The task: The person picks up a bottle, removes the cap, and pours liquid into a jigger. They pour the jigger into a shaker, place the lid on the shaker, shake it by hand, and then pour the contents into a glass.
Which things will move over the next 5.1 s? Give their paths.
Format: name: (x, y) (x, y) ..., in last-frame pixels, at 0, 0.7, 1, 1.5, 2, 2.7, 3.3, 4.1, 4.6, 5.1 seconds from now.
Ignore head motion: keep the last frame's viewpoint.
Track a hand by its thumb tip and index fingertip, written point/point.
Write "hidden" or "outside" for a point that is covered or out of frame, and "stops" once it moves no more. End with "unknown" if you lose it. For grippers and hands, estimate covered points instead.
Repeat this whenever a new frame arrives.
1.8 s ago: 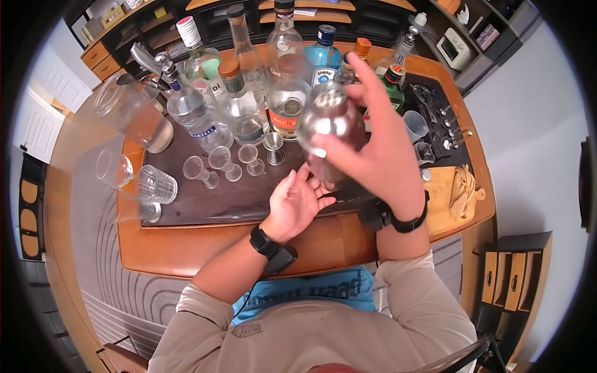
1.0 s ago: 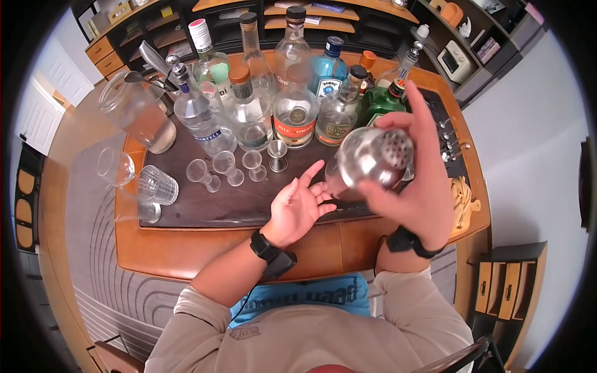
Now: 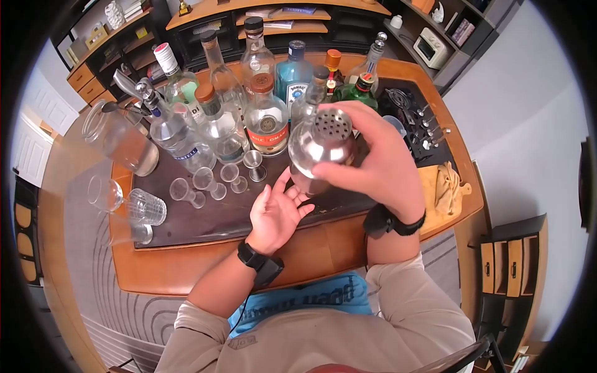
stainless steel cocktail shaker: (320, 149) (308, 165) (330, 157) (334, 157) (313, 162) (312, 151) (309, 157) (324, 162) (326, 155) (313, 146)
right hand: (313, 180)/(319, 110) (304, 189)/(318, 125) (322, 177)/(335, 116) (320, 177)/(334, 99) (313, 185)/(320, 92) (311, 173)/(328, 85) (312, 174)/(319, 94) (324, 171)/(330, 97) (321, 166)/(333, 85) (316, 165)/(321, 88)

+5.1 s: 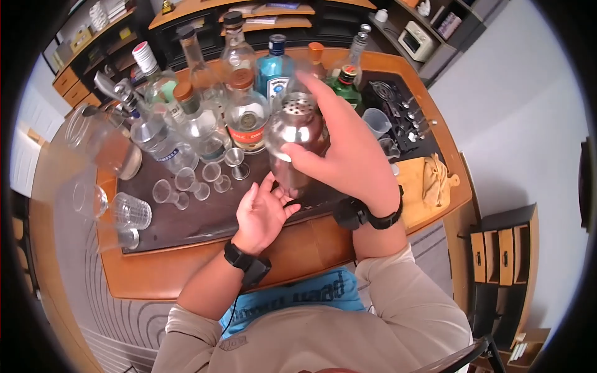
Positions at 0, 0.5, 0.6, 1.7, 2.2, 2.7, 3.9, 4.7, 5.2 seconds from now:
stainless steel cocktail shaker: (295, 142) (281, 167) (290, 142) (292, 161) (307, 152) (307, 141) (308, 153) (287, 155) (301, 172)
right hand: (297, 162)/(300, 80) (291, 181)/(293, 91) (295, 163)/(303, 81) (293, 178)/(302, 80) (304, 170)/(319, 74) (307, 162)/(308, 73) (291, 178)/(307, 78) (277, 186)/(285, 89) (287, 189)/(285, 95)

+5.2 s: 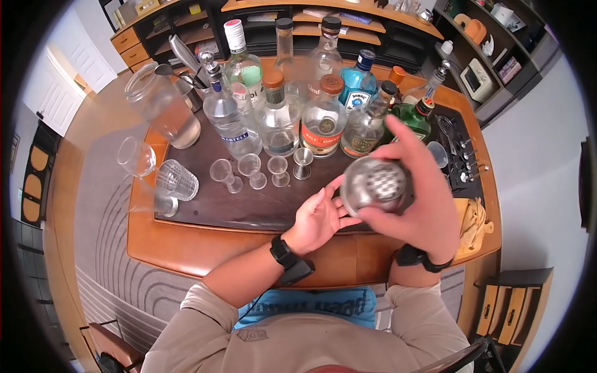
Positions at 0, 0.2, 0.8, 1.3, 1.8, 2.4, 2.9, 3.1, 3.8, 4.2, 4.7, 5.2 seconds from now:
stainless steel cocktail shaker: (374, 188) (382, 173) (381, 170) (362, 180) (380, 185) (384, 172) (364, 178) (383, 181) (379, 191) (365, 180) (385, 176) (363, 186)
right hand: (368, 201)/(390, 116) (369, 191)/(399, 110) (366, 193)/(394, 111) (367, 197)/(384, 116) (373, 201)/(397, 117) (372, 187)/(400, 112) (369, 192)/(388, 114) (374, 193)/(396, 115) (373, 207)/(386, 128) (367, 197)/(388, 117) (379, 186)/(408, 109) (371, 201)/(387, 118)

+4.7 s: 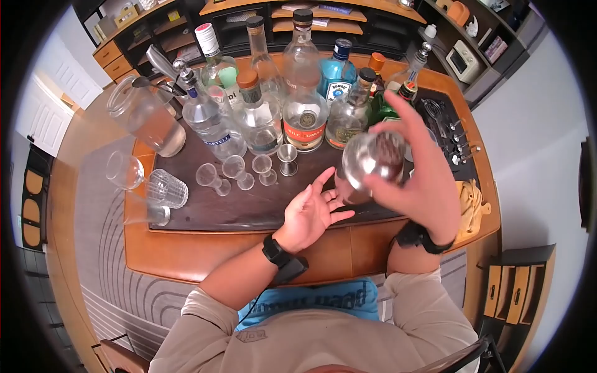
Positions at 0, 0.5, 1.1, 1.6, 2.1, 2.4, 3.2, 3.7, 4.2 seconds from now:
stainless steel cocktail shaker: (369, 165) (347, 178) (366, 179) (363, 158) (354, 185) (369, 180) (350, 156) (369, 174) (359, 155)
right hand: (362, 177)/(385, 94) (354, 193)/(361, 106) (359, 189)/(379, 100) (354, 187)/(374, 92) (355, 203)/(368, 104) (358, 187)/(386, 96) (351, 177)/(366, 94) (358, 185)/(378, 99) (354, 173)/(374, 93)

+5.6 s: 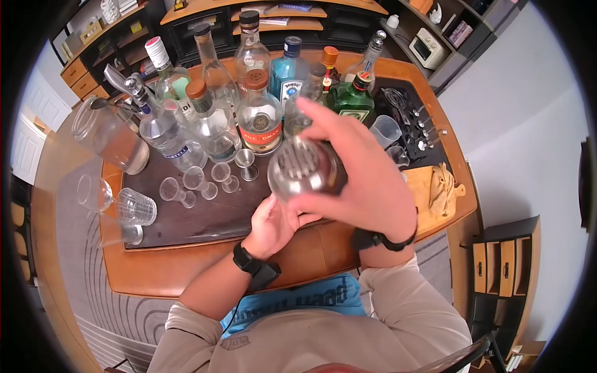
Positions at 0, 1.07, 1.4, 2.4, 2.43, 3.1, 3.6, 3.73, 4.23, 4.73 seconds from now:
stainless steel cocktail shaker: (302, 173) (318, 149) (313, 153) (314, 162) (311, 164) (305, 168) (287, 169) (311, 149) (325, 175) (295, 179)
right hand: (302, 195)/(309, 99) (312, 173)/(321, 92) (305, 177)/(312, 98) (311, 177)/(319, 93) (309, 178)/(315, 94) (309, 186)/(306, 105) (291, 191)/(281, 118) (310, 162)/(316, 93) (321, 192)/(319, 109) (292, 201)/(288, 110)

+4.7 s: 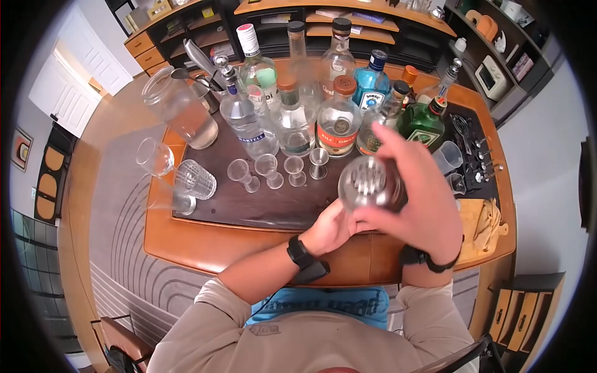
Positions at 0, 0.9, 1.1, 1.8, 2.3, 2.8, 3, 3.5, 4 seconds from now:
stainless steel cocktail shaker: (369, 186) (365, 184) (367, 192) (369, 197) (371, 200) (367, 193) (352, 188) (344, 190) (346, 191)
left hand: (346, 190)/(369, 179) (346, 190)/(373, 182) (350, 196)/(375, 187) (353, 201)/(378, 194) (352, 201)/(376, 196) (351, 197)/(374, 188) (344, 190)/(370, 183) stops
right hand: (369, 204)/(386, 122) outside outside (432, 372)/(443, 369) (441, 350)/(449, 340) (473, 344)/(475, 329) (431, 315)/(433, 310) (391, 347)/(359, 370) (377, 347)/outside

